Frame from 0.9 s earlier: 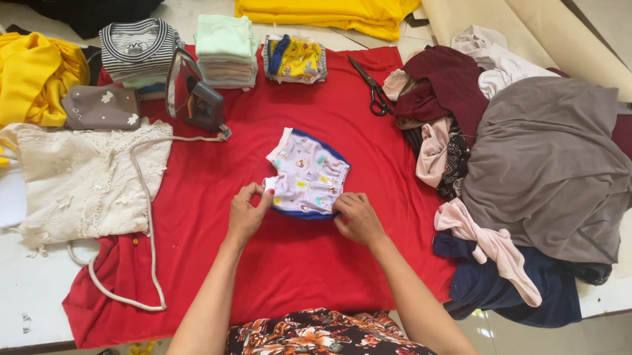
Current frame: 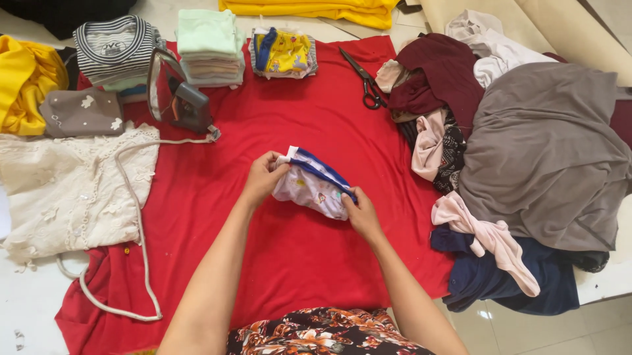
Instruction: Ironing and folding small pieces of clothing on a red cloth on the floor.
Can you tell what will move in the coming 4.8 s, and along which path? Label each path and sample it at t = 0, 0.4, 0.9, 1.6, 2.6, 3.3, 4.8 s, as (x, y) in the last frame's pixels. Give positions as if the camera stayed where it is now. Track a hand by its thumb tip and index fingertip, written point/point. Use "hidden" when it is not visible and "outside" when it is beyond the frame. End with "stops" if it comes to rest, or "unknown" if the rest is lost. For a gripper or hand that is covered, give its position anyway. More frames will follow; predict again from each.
lilac printed baby shorts with blue trim: (312, 184) (316, 182) (311, 179) (314, 187) (292, 214) (292, 214) (266, 212)
dark grey clothes iron with white cord: (178, 96) (178, 96) (178, 96) (178, 96) (178, 96) (249, 160) (286, 212)
left hand: (288, 165)/(288, 162) (295, 152)/(287, 152) (324, 184)/(325, 164) (336, 219)/(339, 188) (261, 231)/(252, 230) (203, 216)/(153, 220) (251, 233)/(238, 233)
right hand: (343, 194)/(343, 197) (348, 182)/(355, 184) (325, 188)/(331, 170) (346, 196)/(356, 178) (228, 134)/(241, 108) (247, 118)/(261, 139) (271, 191)/(291, 191)

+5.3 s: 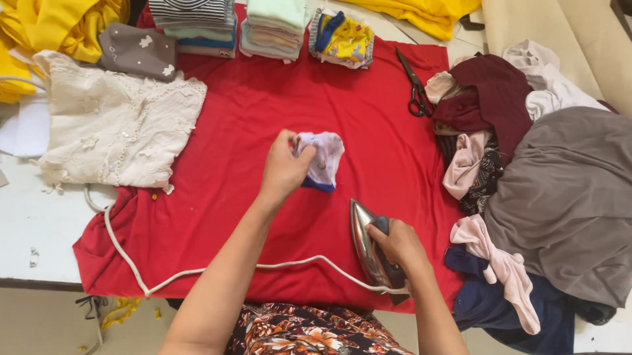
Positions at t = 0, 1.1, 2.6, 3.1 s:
lilac printed baby shorts with blue trim: (320, 161) (299, 175) (311, 180) (310, 180)
dark grey clothes iron with white cord: (376, 248) (323, 177) (360, 215) (408, 227)
left hand: (311, 148)/(302, 144) (295, 231)/(299, 209) (267, 214)/(280, 196) (280, 210)/(286, 199)
right hand: (368, 226)/(385, 242) (311, 157)/(329, 157) (348, 205)/(360, 203) (323, 224)/(318, 195)

